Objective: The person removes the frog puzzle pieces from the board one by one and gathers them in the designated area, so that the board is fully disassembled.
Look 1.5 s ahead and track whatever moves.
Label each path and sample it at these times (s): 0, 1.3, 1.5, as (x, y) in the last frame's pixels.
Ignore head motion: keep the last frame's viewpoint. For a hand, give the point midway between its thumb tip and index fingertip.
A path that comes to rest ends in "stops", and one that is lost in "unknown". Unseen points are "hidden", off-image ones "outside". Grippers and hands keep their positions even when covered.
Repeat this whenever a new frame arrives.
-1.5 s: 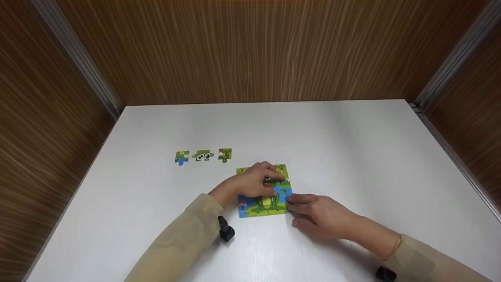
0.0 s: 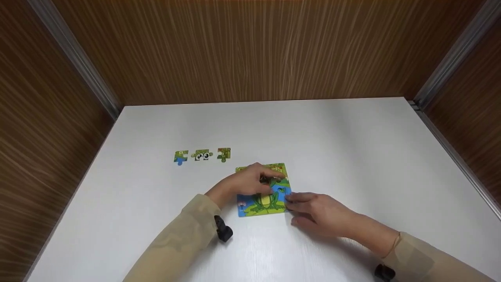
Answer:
blue and green pond edge puzzle piece: (279, 186) (277, 181) (273, 178)

